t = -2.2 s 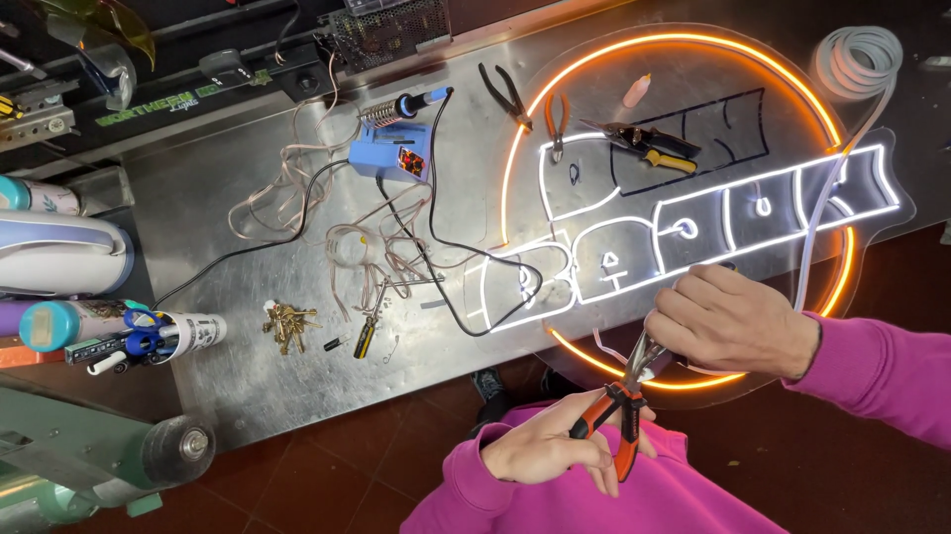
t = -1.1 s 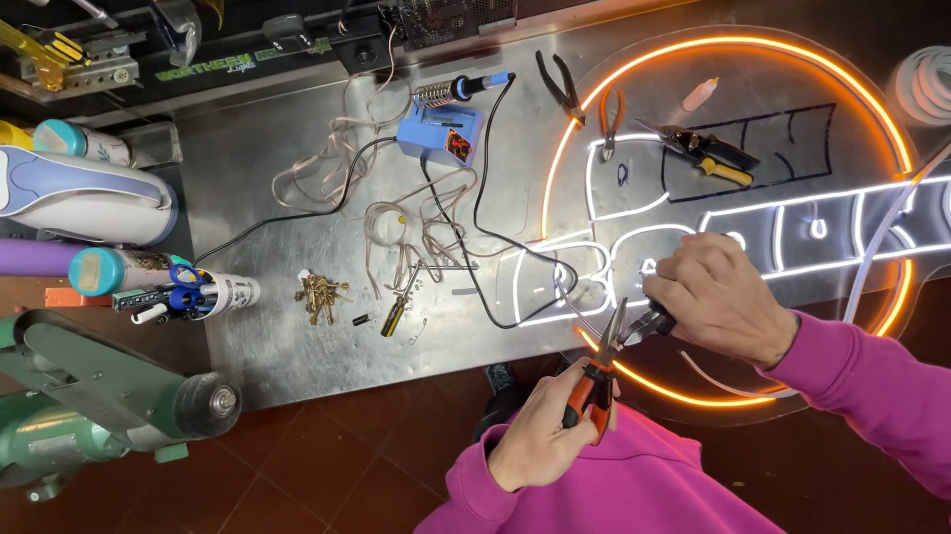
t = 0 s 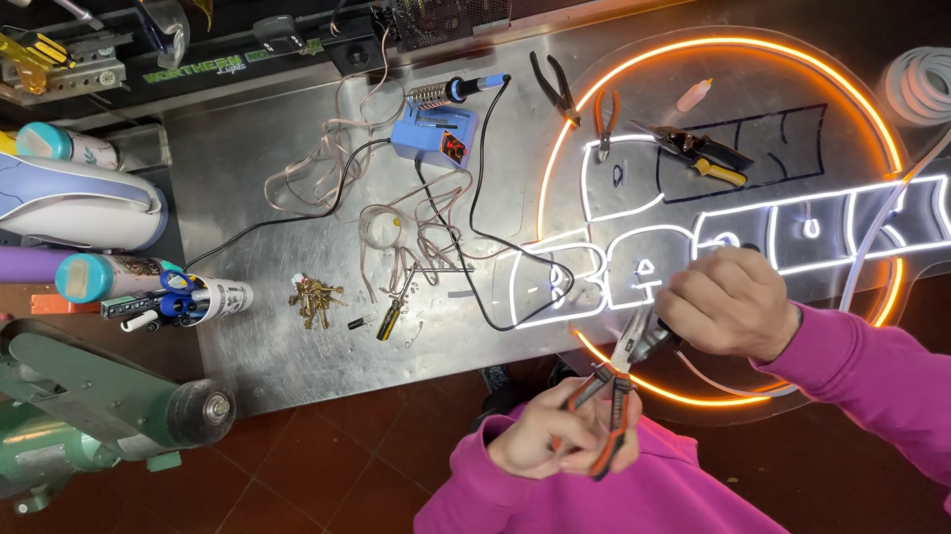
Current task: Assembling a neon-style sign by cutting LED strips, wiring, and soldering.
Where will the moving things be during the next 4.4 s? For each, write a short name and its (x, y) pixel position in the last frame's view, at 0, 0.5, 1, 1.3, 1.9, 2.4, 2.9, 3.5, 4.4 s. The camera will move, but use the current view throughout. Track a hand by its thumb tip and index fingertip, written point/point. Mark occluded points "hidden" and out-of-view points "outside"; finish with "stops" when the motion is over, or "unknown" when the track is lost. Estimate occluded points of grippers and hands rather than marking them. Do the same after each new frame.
orange-handled needle-nose pliers: (615, 377) (550, 363) (548, 352) (567, 351) (593, 354) (599, 359) (611, 370) (615, 389) (560, 377)
yellow-and-black wire cutters: (657, 335) (587, 306) (607, 310) (647, 343) (668, 350) (683, 355) (686, 365) (660, 284) (694, 283)
short piece of clear-insulated wire: hidden (521, 322) (513, 305) (532, 299) (547, 299) (551, 303) (590, 314) (559, 299) (559, 299)
left hand: (579, 450)/(633, 422) (550, 407)/(558, 361) (549, 396)/(555, 350) (567, 395)/(575, 357) (589, 399)/(593, 363) (594, 402)/(599, 366) (607, 418)/(622, 390) (599, 444)/(631, 421) (554, 448)/(606, 383)
right hand: (665, 280)/(661, 289) (620, 329)/(579, 292) (580, 339)/(574, 277) (598, 342)/(617, 318) (609, 342)/(647, 325) (625, 348)/(668, 329) (633, 365)/(669, 344) (639, 294)/(632, 270) (665, 298)/(673, 266)

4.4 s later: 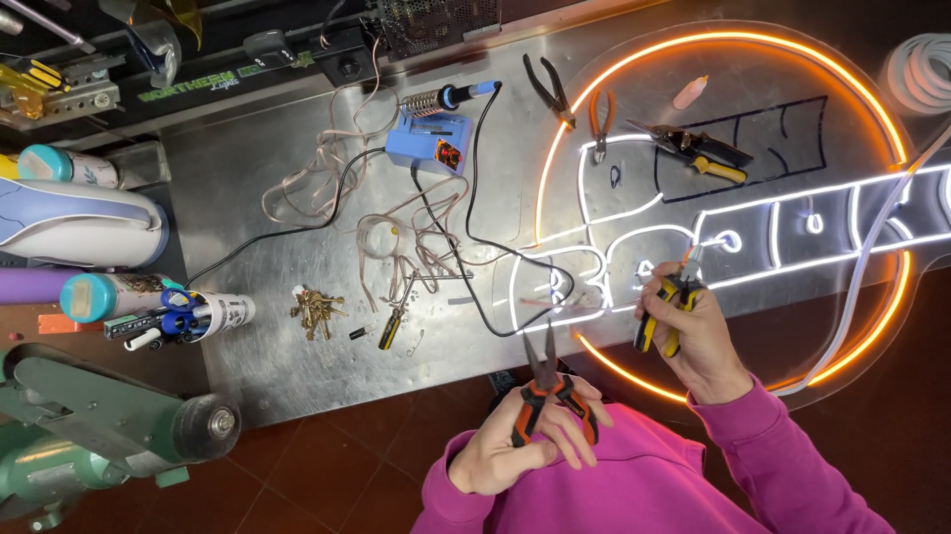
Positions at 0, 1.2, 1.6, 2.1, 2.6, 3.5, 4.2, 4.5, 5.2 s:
orange-handled needle-nose pliers: (547, 389) (598, 375) (595, 375) (591, 380) (599, 390) (606, 394) (580, 382) (496, 381) (420, 383)
yellow-and-black wire cutters: (681, 288) (669, 339) (668, 332) (657, 350) (637, 351) (636, 354) (629, 311) (529, 298) (430, 345)
short piece of clear-insulated wire: (544, 309) (563, 312) (556, 313) (574, 329) (587, 343) (596, 345) (488, 324) (451, 317) (401, 338)
left hand: (542, 461)/(592, 394) (587, 421)/(590, 385) (580, 420)/(590, 379) (579, 429)/(599, 420) (580, 443)/(599, 432) (571, 463)/(618, 427) (568, 448)/(597, 419) (494, 422)/(495, 378) (417, 420)/(414, 389)
right hand: (651, 303)/(659, 271) (619, 365)/(631, 333) (618, 357)/(630, 329) (677, 328)/(659, 314) (655, 312)/(637, 303) (641, 305)/(649, 307) (629, 273)/(629, 265) (547, 307)/(535, 290) (450, 355)/(443, 347)

